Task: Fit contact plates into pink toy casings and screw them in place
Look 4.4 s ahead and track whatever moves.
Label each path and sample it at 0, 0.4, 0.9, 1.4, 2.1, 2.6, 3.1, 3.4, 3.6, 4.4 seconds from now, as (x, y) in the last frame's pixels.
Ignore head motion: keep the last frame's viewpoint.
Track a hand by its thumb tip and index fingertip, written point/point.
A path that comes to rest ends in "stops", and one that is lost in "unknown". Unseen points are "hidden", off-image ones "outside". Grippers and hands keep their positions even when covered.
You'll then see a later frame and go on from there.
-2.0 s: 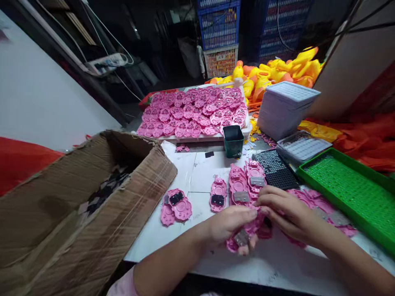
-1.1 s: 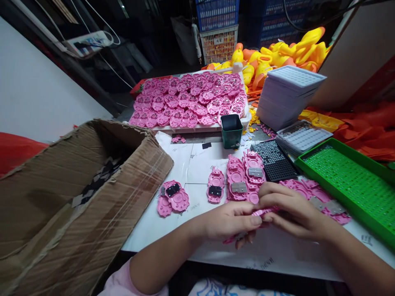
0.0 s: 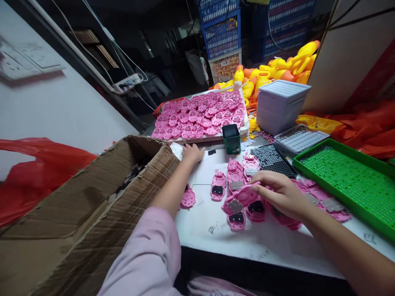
small pink plastic tab: hidden hidden (200, 149) (220, 160) (241, 186) (239, 184) hidden hidden hidden hidden
left hand: (201, 149)/(196, 146) (201, 151)/(198, 148) (202, 149)/(200, 147) (224, 160)/(218, 151) (245, 192)/(244, 182) (243, 184)/(252, 179) (236, 180)/(247, 177) (235, 184)/(241, 176) (235, 186)/(243, 176) (233, 186)/(245, 174)
right hand: (251, 185)/(250, 190) (249, 188)/(249, 192) (248, 188)/(247, 191) (252, 184)/(253, 188) (250, 182)/(251, 188) (248, 193)/(250, 179) (260, 186)/(252, 171) (260, 185)/(250, 167) (254, 189)/(251, 173) (254, 187)/(243, 178)

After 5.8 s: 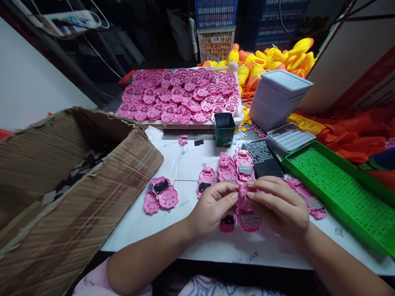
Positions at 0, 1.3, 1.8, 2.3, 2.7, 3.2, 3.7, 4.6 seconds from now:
pink toy casing with grey plate: (248, 210) (243, 226) (233, 227) (204, 182) (197, 177) (208, 182) (205, 186) (205, 186)
pink toy casing with black plate: (165, 192) (165, 192) (165, 192) (165, 192) (165, 192) (165, 192) (165, 192) (184, 178)
small pink plastic tab: (242, 189) (233, 200) (231, 192) (201, 157) (195, 155) hidden hidden hidden
left hand: (242, 194)/(242, 192) (241, 209)/(243, 212) (232, 197)/(238, 209) (205, 161)/(206, 150) (205, 159)/(202, 151) (210, 165)/(208, 159) (179, 161)/(171, 161) (189, 175)/(196, 160)
right hand: (255, 201)/(247, 197) (260, 238)/(251, 206) (264, 237)/(251, 211) (265, 227)/(253, 206) (263, 230)/(250, 213) (256, 229)/(248, 217) (250, 222)/(245, 216) (260, 142)/(259, 142)

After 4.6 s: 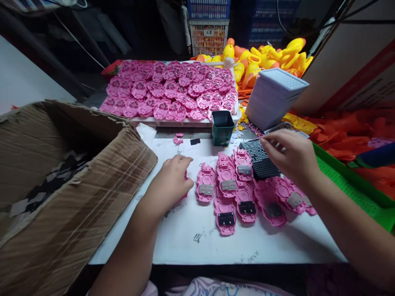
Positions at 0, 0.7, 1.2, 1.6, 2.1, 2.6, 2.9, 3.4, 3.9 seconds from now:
pink toy casing with black plate: (185, 183) (168, 172) (225, 187) (239, 187) (241, 188) (239, 190) (239, 193) (238, 197) (238, 201)
left hand: (186, 177)/(193, 161) (199, 162)/(193, 155) (221, 175)/(211, 162) (230, 183)/(217, 173) (231, 185)/(217, 177) (227, 187)/(219, 179) (230, 193)/(218, 184) (230, 197)/(220, 188) (229, 197)/(220, 189)
right hand: (261, 142)/(259, 143) (245, 128)/(248, 129) (251, 175)/(247, 172) (252, 179)/(246, 178) (254, 179)/(248, 177) (256, 185)/(250, 179) (254, 183)/(248, 178) (253, 188)/(249, 187) (250, 190)/(247, 190)

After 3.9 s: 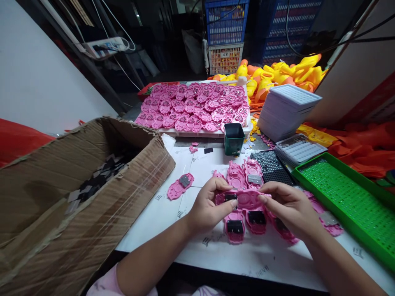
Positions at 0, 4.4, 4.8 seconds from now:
pink toy casing with black plate: (241, 199) (216, 184) (216, 183)
left hand: (237, 202)/(229, 193) (224, 205)/(225, 186) (231, 190)/(230, 177)

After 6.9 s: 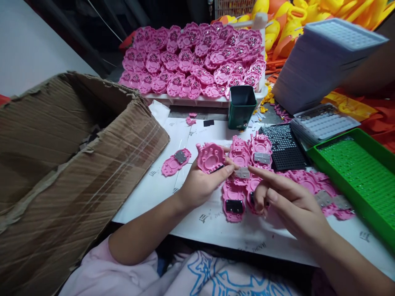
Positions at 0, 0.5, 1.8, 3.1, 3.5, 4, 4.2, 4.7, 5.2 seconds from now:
pink toy casing with black plate: (212, 160) (220, 169) (230, 185) (230, 178) (229, 184) (232, 209) (223, 199) (222, 195) (231, 184)
left hand: (233, 165)/(232, 155) (240, 180)/(241, 163) (236, 190)/(249, 179) (234, 168)/(253, 170) (235, 176)/(255, 178) (233, 225)/(262, 227) (224, 208)/(256, 208) (222, 197)/(254, 201) (228, 159)/(253, 173)
right hand: (265, 192)/(250, 168) (257, 187)/(249, 179) (261, 179)/(260, 189) outside (348, 294)/outside (242, 137)/(253, 153) (212, 125)/(205, 124) (198, 129)/(197, 126) (255, 178)/(254, 167)

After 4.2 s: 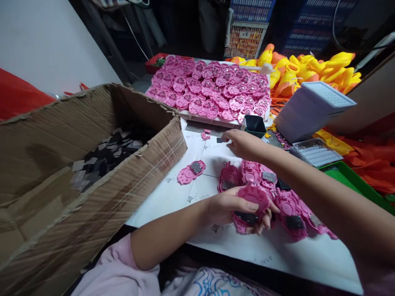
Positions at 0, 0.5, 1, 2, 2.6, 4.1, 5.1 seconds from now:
pink toy casing with black plate: (252, 206) (249, 203) (252, 195) (269, 215) (273, 219) (264, 210) (259, 216)
small pink plastic tab: hidden hidden (272, 178) (266, 192) (265, 192) (256, 192) (254, 196)
left hand: (258, 211)/(277, 215) (254, 203)/(275, 210) (252, 174)/(270, 188) (269, 198)/(254, 195) (270, 201)/(257, 196) (264, 202)/(263, 201) (258, 206)/(257, 205)
right hand: (230, 143)/(222, 141) (215, 144)/(213, 141) (272, 192)/(272, 182) (275, 205)/(271, 198) (277, 205)/(273, 200) (272, 217)/(271, 206) (274, 220)/(270, 208)

